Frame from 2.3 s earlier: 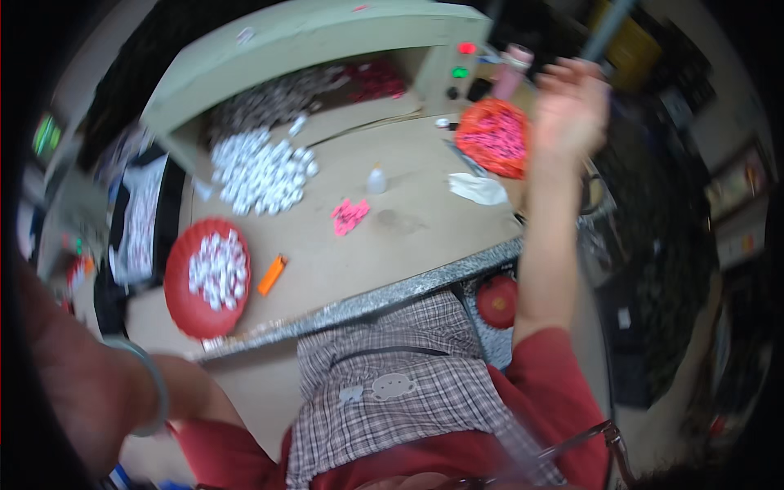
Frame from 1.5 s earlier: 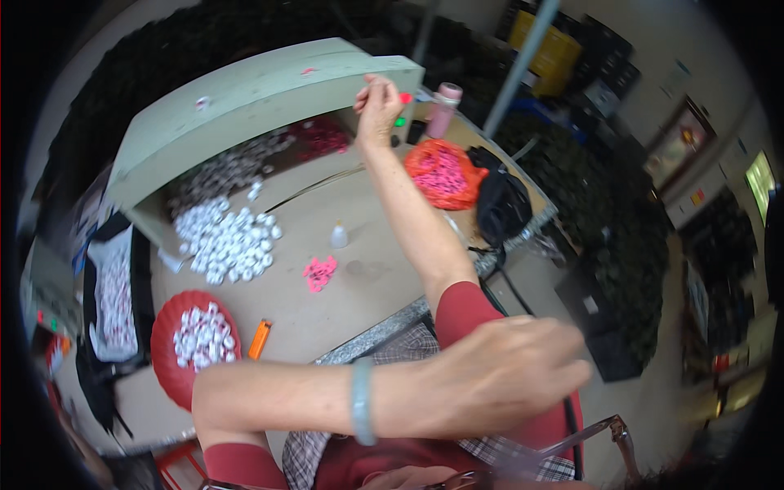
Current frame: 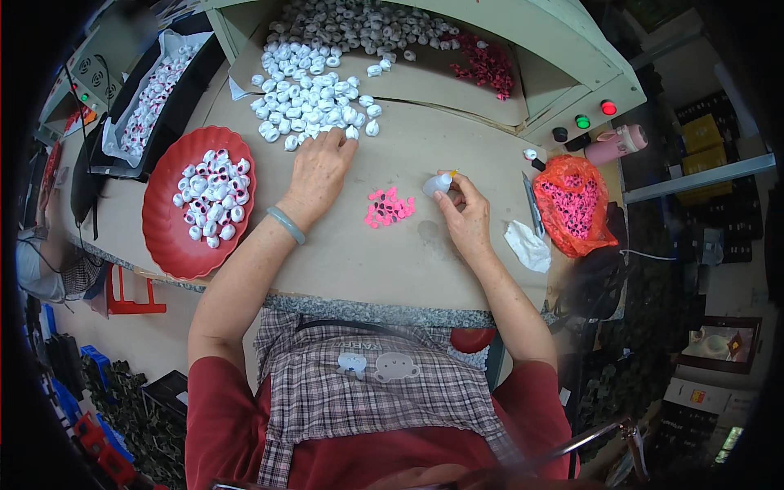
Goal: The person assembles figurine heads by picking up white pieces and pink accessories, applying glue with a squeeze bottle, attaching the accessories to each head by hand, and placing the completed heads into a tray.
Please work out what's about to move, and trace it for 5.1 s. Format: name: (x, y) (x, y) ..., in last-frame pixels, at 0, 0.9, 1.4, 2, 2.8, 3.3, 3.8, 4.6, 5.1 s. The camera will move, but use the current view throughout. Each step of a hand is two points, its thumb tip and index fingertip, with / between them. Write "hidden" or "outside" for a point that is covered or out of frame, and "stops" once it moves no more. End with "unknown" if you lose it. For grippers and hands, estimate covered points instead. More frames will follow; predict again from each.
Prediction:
small glue bottle with yellow nozzle: (439, 184) (375, 231) (352, 229) (363, 241) (340, 257) (333, 256) (327, 257) stops
left hand: (339, 157)/(348, 148) (311, 256)/(321, 227) (296, 252)/(306, 228) (314, 257)/(323, 231) stops
right hand: (438, 198)/(445, 174) (395, 239)/(393, 210) (384, 228)/(382, 208) (397, 246)/(404, 212) (369, 270)/(384, 235) (361, 273)/(374, 238) (356, 274)/(366, 239) (359, 271)/(373, 238) (356, 272)/(366, 240)

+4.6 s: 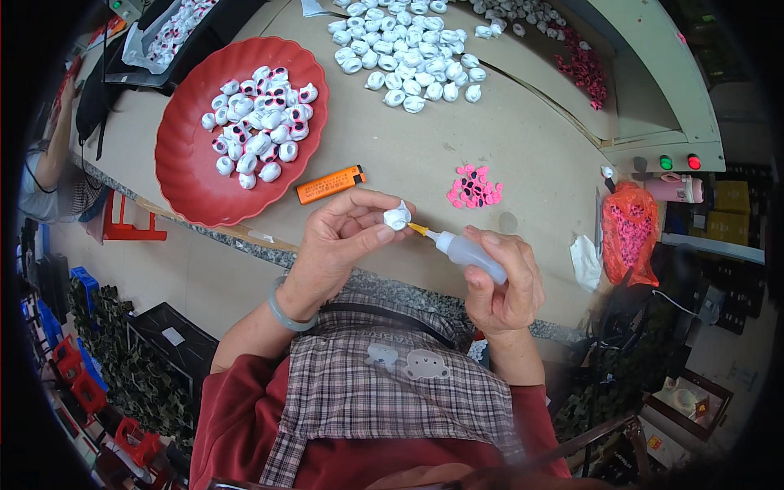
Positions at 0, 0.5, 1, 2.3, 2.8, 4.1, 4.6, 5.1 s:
small glue bottle with yellow nozzle: (468, 254) (462, 255) (476, 249) (425, 225) (365, 250) (280, 243) stops
orange lighter: (330, 184) (330, 184) (330, 184) (344, 217) (295, 265) (252, 247) stops
white cat figurine head: (400, 217) (400, 216) (400, 213) (431, 187) stops
right hand: (457, 265)/(489, 232) (450, 265)/(481, 232) (470, 254)/(499, 219) (451, 210)/(427, 195) (380, 228)/(353, 220) (294, 215)/(286, 218) (289, 218)/(282, 221) (288, 218)/(281, 222)

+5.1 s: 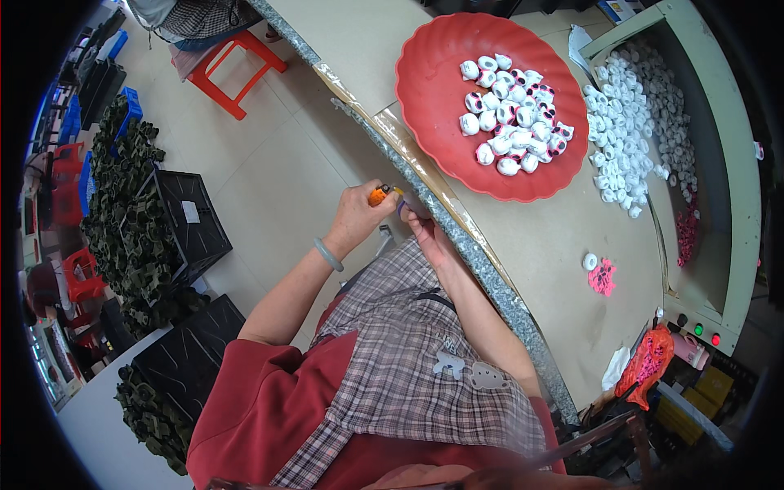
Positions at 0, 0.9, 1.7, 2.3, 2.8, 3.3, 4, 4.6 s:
orange lighter: (379, 195) (379, 198) (377, 193) (378, 195) (379, 194) (381, 194) (379, 197) (343, 200)
left hand: (394, 193)/(379, 203) (393, 199)/(381, 204) (392, 191)/(378, 201) (394, 193)/(381, 201) (394, 195)/(382, 200) (394, 195)/(383, 199) (394, 198)/(382, 202) (353, 204)/(344, 191)

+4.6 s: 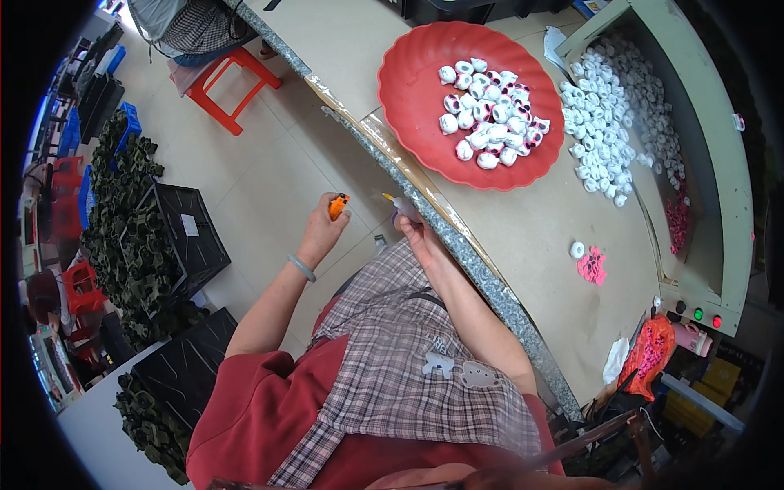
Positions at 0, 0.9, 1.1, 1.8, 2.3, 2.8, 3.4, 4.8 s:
small glue bottle with yellow nozzle: (404, 211) (592, 324) (603, 324) (594, 305) (592, 301) (584, 307) (581, 307) (579, 302)
orange lighter: (337, 207) (521, 206) (533, 212) (516, 206) stops
white cat figurine head: (577, 252) (577, 252) (577, 252) (553, 263) (543, 264) stops
left hand: (346, 210)/(338, 198) (502, 217)/(534, 200) (518, 232)/(559, 219) (554, 275)/(563, 259) (540, 264)/(548, 251) (532, 269)/(542, 250) (532, 271)/(540, 249) (538, 266)/(541, 247)
right hand: (421, 200)/(409, 198) (608, 326)/(602, 299) (620, 327)/(614, 300) (608, 309)/(605, 287) (599, 305)/(609, 286) (578, 310)/(603, 298) (569, 308)/(600, 299) (568, 303)/(599, 295)

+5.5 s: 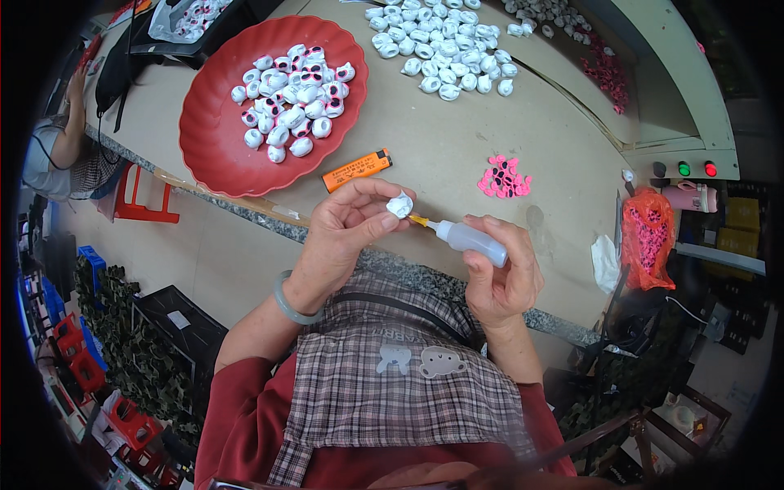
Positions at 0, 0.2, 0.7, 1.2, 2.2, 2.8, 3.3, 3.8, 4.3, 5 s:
small glue bottle with yellow nozzle: (469, 240) (464, 240) (526, 205) (509, 219) (489, 236) (491, 237) (484, 234) (552, 210) (505, 206) (490, 201)
white cat figurine head: (399, 206) (402, 206) (407, 204) (416, 207) (412, 210) (409, 206) (409, 206) (405, 207) (412, 215) (409, 212)
left hand: (397, 216)/(397, 191) (396, 216)/(399, 191) (395, 212)/(408, 186) (401, 214)/(419, 186) (395, 215)/(414, 192) (392, 211)/(411, 188) (392, 211)/(412, 188) (393, 215)/(406, 186) (400, 224)/(413, 195) (393, 223)/(410, 195)
right hand: (454, 247)/(490, 218) (452, 244)/(485, 216) (531, 214)/(538, 193) (508, 222)/(514, 197) (475, 240)/(512, 207) (478, 239)/(516, 206) (471, 238)/(506, 203) (539, 215)/(554, 199) (505, 206)/(505, 191) (488, 200)/(489, 184)

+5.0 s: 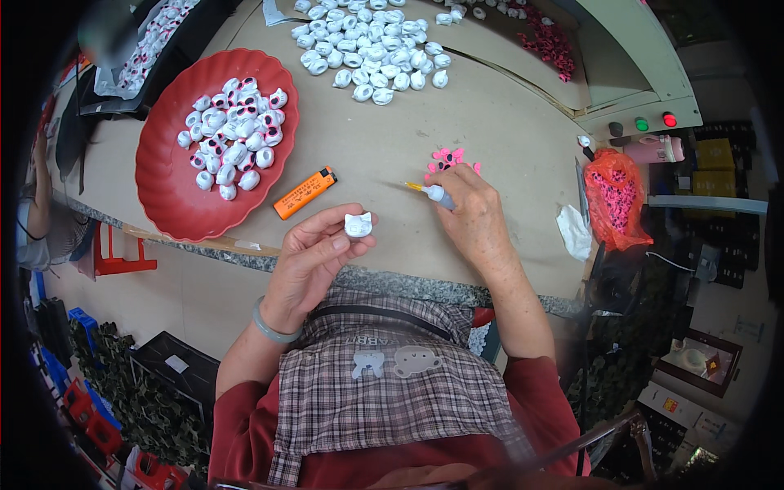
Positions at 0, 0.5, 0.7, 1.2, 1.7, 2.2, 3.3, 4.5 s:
small glue bottle with yellow nozzle: (440, 196) (453, 230) (444, 235) (439, 235) (431, 243) (425, 248) (416, 255) (431, 244)
white cat figurine head: (358, 224) (380, 236) (384, 239) (390, 245) (386, 243) (381, 245) (372, 241) (370, 238)
tiny pink sunglasses: hidden (403, 240) (395, 247) (395, 250) (390, 251) hidden (378, 248) (367, 241)
left hand: (344, 238)/(357, 207) (370, 245)/(379, 217) (377, 248)/(384, 223) (383, 253)/(391, 229) (384, 253)/(389, 228) (379, 254)/(383, 232) (370, 251)/(370, 229) (352, 236)/(371, 217)
right hand: (438, 195)/(436, 180) (414, 241)/(417, 232) (405, 252)/(409, 242) (404, 255)/(410, 248) (396, 248)/(412, 243) (390, 250)/(407, 244) (383, 248)/(392, 230) (390, 247)/(392, 226)

